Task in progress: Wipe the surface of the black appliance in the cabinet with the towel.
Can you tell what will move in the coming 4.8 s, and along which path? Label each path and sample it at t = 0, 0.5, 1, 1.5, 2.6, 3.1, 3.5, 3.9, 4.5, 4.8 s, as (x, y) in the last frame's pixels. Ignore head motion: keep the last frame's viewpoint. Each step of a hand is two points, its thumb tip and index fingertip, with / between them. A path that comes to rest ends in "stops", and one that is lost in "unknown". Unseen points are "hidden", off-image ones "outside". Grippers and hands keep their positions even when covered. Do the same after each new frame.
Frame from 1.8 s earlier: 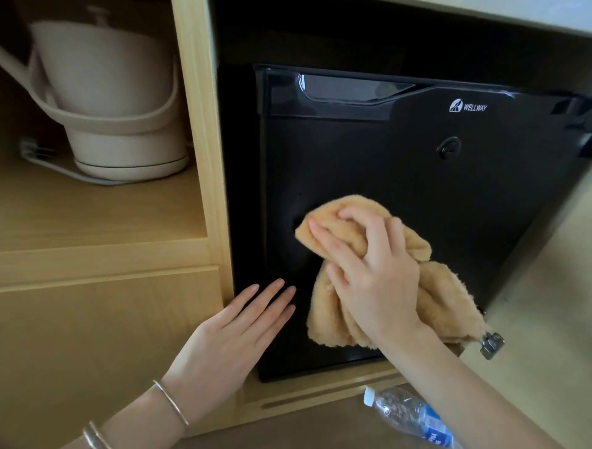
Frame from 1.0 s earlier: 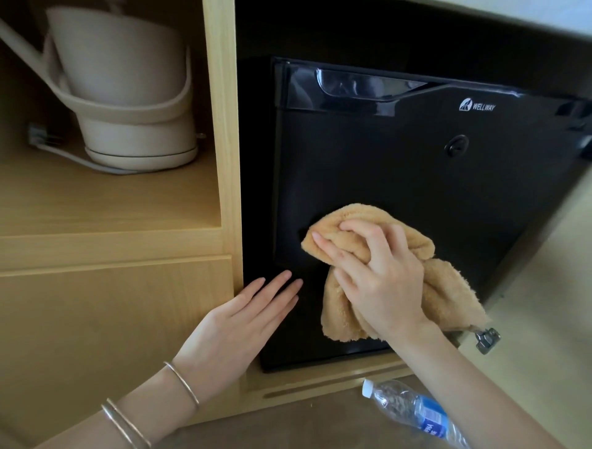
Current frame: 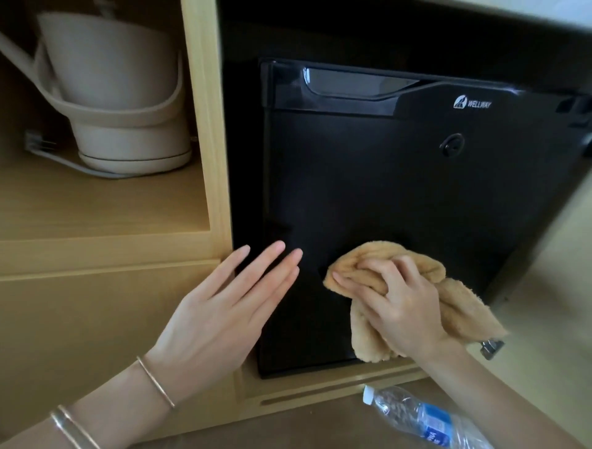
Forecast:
tan towel: (407, 301) (407, 271) (431, 276) (484, 256) (455, 336) (374, 373) (364, 297) (383, 391) (375, 359) (322, 402)
left hand: (256, 299)/(287, 255) (260, 252)/(294, 200) (311, 263)/(337, 211) (332, 272)/(361, 228) (316, 286)/(351, 249) (246, 346)/(280, 303) unknown
right hand: (354, 278)/(337, 267) (362, 238)/(351, 214) (407, 236)/(408, 203) (485, 215)/(505, 177) (441, 302)/(437, 272) (355, 335)/(352, 298) (338, 258)/(324, 233) (343, 371)/(325, 348) (382, 324)/(383, 297) (311, 365)/(303, 339)

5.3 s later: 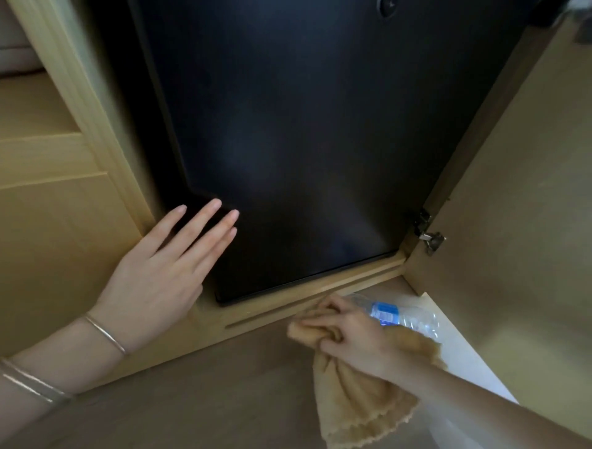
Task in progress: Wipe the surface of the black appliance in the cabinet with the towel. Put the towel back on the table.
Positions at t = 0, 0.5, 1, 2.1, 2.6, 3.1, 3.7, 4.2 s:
tan towel: (361, 370) (333, 367) (270, 368) outside hidden hidden hidden hidden
left hand: (196, 267)/(226, 214) (207, 263)/(238, 223) (195, 262)/(218, 221) outside/(535, 108) unknown
right hand: (317, 338)/(294, 317) (305, 327)/(288, 297) (242, 329)/(226, 316) outside unknown

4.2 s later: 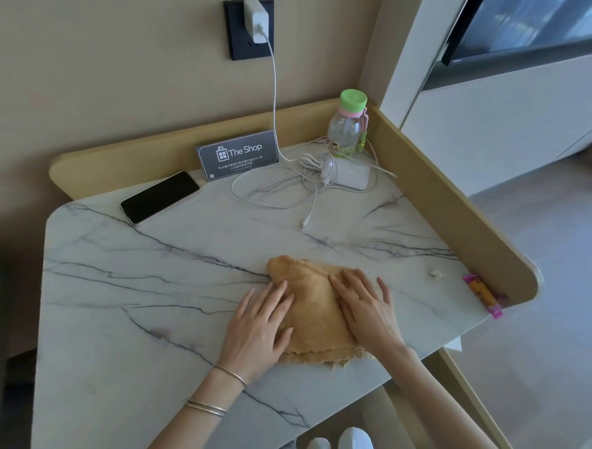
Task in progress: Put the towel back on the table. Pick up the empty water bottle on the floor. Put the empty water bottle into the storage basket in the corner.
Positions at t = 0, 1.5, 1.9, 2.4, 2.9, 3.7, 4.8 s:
empty clear water bottle with blue label: (346, 368) (346, 368) (346, 368) (346, 368) (343, 367) (396, 447) outside
left hand: (288, 327)/(287, 300) outside outside (333, 417)/(327, 399) (320, 399)/(316, 384) outside/(339, 433) outside
right hand: (343, 297)/(336, 279) outside outside/(407, 439) (351, 402)/(354, 385) (338, 374)/(341, 357) outside/(393, 429) outside

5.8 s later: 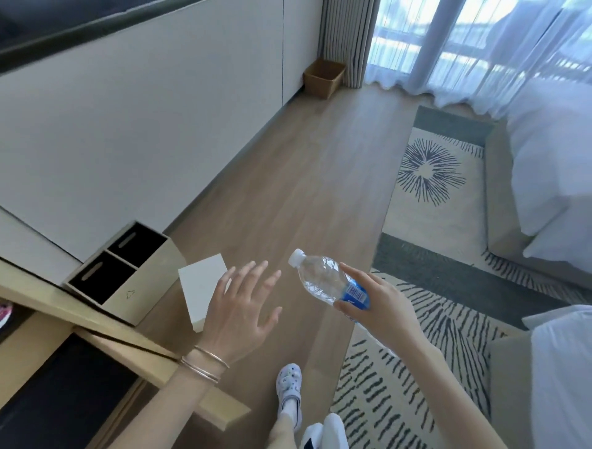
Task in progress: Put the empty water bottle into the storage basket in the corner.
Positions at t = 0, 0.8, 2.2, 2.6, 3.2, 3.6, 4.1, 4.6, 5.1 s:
empty clear water bottle with blue label: (347, 293) (359, 179) (369, 64) (369, 57) (380, 34) (375, 26) (370, 12) (375, 1) outside
left hand: (276, 305)/(274, 274) (306, 181)/(304, 164) (337, 66)/(337, 58) (339, 59)/(339, 53) (357, 34)/(356, 31) (354, 25)/(353, 23) (352, 10)/(351, 9) outside outside
right hand: (334, 300)/(339, 261) (352, 181)/(356, 158) (364, 64)/(368, 52) (363, 57)/(366, 47) (376, 33)/(379, 25) (371, 26)/(373, 19) (367, 10)/(369, 5) outside outside

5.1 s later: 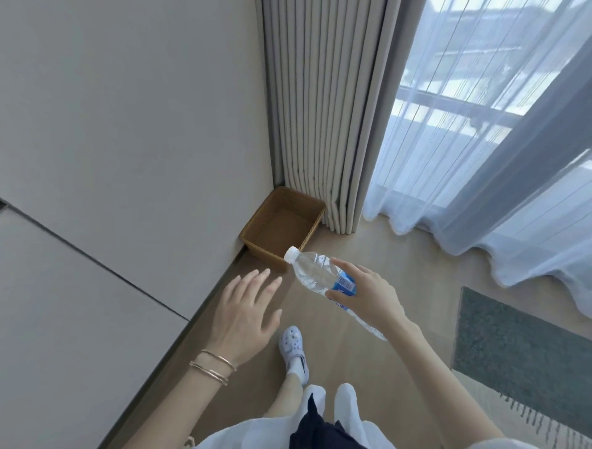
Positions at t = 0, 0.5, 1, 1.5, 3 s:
empty clear water bottle with blue label: (337, 286) (308, 179) (297, 155) (278, 191) (271, 253)
left hand: (276, 310)/(275, 283) (268, 204)/(266, 192) (261, 180)/(255, 176) (263, 211)/(256, 211) (264, 252)/(259, 248)
right hand: (326, 289)/(330, 257) (299, 180)/(302, 158) (289, 154)/(290, 139) (271, 189)/(272, 181) (267, 250)/(268, 245)

